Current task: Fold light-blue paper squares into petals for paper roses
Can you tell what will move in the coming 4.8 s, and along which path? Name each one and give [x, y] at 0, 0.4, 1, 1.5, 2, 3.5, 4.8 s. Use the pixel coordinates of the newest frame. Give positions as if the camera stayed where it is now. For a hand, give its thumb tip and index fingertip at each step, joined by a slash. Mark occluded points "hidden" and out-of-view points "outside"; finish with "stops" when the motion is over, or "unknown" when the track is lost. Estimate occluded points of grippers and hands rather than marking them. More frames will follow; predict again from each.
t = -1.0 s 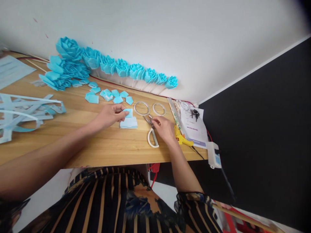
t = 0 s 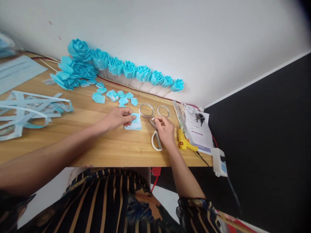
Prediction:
right hand: [156, 119]/[153, 119] [162, 116]/[159, 116] [151, 122]/[147, 122] [161, 125]/[158, 125] [156, 127]/[153, 127] [159, 112]/[157, 114] [142, 116]/[139, 116]

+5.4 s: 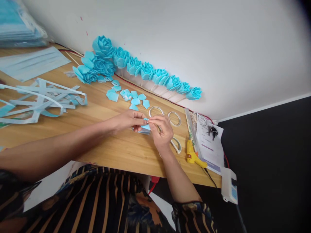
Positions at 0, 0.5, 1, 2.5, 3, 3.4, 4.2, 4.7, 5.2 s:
light-blue paper square folded into a petal: [146, 124] [146, 124] [146, 126] [146, 124] [147, 124] [145, 126] [146, 116] [149, 117] [146, 113]
left hand: [151, 123]/[145, 126] [150, 123]/[146, 125] [148, 125]/[143, 126] [149, 122]/[144, 125] [148, 125]/[143, 127] [147, 126]/[141, 128] [148, 120]/[142, 120] [149, 117]/[142, 122] [148, 115]/[142, 116]
right hand: [151, 123]/[147, 123] [152, 123]/[148, 122] [154, 121]/[151, 121] [151, 123]/[146, 122] [153, 121]/[152, 112] [149, 124]/[145, 116] [151, 122]/[150, 112] [152, 121]/[152, 111] [170, 121]/[167, 116]

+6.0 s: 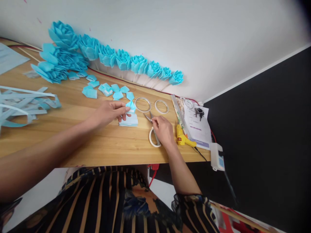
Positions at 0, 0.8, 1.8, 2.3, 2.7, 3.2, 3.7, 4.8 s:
right hand: [154, 121]/[151, 121] [137, 108]/[133, 107] [137, 112]/[131, 110] [139, 110]/[134, 106] [132, 113]/[132, 101] [136, 109]/[134, 101] [140, 105]/[136, 101] [134, 111]/[134, 101]

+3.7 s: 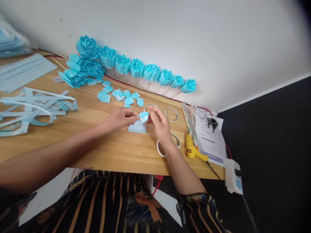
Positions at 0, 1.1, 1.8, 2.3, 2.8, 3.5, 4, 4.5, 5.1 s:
light-blue paper square folded into a petal: [143, 117] [143, 114] [142, 119] [145, 120] [144, 119] [142, 123] [142, 124] [142, 115] [141, 115]
left hand: [140, 118]/[136, 121] [142, 118]/[137, 121] [141, 125]/[136, 126] [143, 124]/[139, 126] [141, 118]/[135, 123] [141, 119]/[136, 124] [142, 122]/[138, 125] [141, 118]/[137, 120] [141, 117]/[137, 118]
right hand: [150, 113]/[146, 108] [143, 119]/[144, 108] [144, 117]/[144, 108] [143, 118]/[144, 109] [148, 114]/[149, 108] [146, 117]/[146, 110] [144, 118]/[144, 111] stops

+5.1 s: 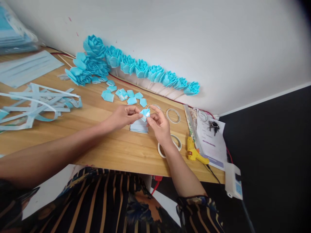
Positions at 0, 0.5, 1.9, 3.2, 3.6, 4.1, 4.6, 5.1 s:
light-blue paper square folded into a petal: [145, 115] [145, 114] [120, 101] stops
left hand: [144, 117]/[140, 118] [144, 116]/[140, 118] [119, 91]/[119, 92] [116, 97]/[115, 92] [141, 117]/[142, 118] [138, 119]/[139, 121] [142, 113]/[138, 121] [137, 112]/[136, 116]
right hand: [146, 118]/[148, 106] [147, 118]/[147, 107] [154, 114]/[151, 107] [156, 112]/[151, 110] [144, 124]/[142, 125] [138, 130]/[136, 130] [144, 124]/[141, 124] [141, 125]/[139, 127]

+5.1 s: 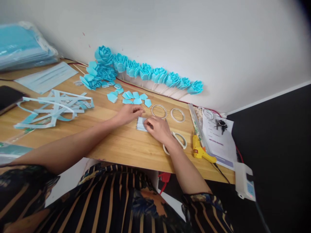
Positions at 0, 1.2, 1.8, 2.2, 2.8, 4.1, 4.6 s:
thin white tape roll: [159, 112] [159, 112] [158, 111] [154, 111] [153, 112] [155, 120] [153, 115]
left hand: [143, 112]/[142, 116] [141, 117]/[139, 119] [140, 117]/[139, 120] [143, 112]/[148, 103] [148, 109]/[142, 116] [149, 115]/[147, 123] [146, 112]/[143, 121]
right hand: [146, 124]/[145, 126] [150, 120]/[147, 120] [166, 119]/[160, 115] [156, 118]/[155, 117] [163, 113]/[158, 110] [162, 114]/[157, 116] [166, 113]/[159, 120]

